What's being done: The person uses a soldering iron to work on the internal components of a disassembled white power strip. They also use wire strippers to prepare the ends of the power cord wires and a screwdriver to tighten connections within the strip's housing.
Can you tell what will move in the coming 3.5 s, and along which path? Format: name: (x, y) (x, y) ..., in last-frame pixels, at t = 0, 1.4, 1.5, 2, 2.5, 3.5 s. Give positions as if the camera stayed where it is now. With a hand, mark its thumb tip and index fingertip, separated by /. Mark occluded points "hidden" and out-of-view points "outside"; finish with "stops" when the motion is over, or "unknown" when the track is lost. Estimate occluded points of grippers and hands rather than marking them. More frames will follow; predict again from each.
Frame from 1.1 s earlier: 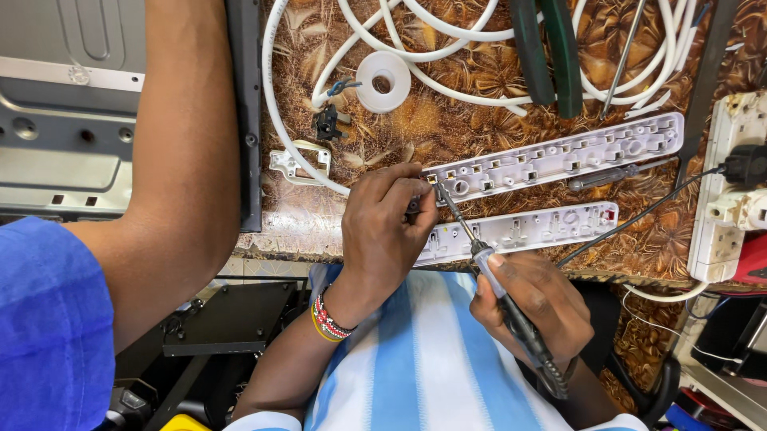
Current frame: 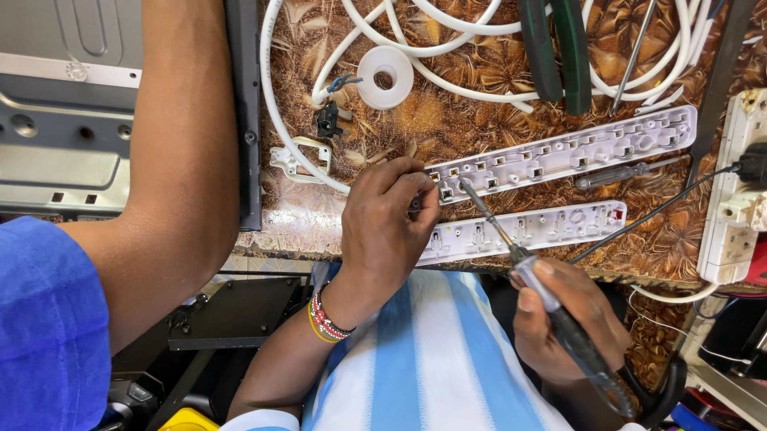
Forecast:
soldering iron: (542, 293) (574, 309) (575, 310) (579, 309) (491, 181) (487, 177)
white power strip housing with metal contacts: (554, 159) (564, 164) (563, 164) (552, 168) (556, 174) (557, 174)
left hand: (427, 185)/(429, 182) (435, 189)/(431, 183) (435, 191)/(430, 182) (412, 204)/(409, 188) (412, 206)/(411, 188) (426, 197)/(425, 188)
right hand: (528, 294)/(537, 274) (559, 301)/(568, 276) (560, 302)/(569, 276) (562, 307)/(575, 280) (464, 213)/(466, 206) (459, 198)/(460, 187)

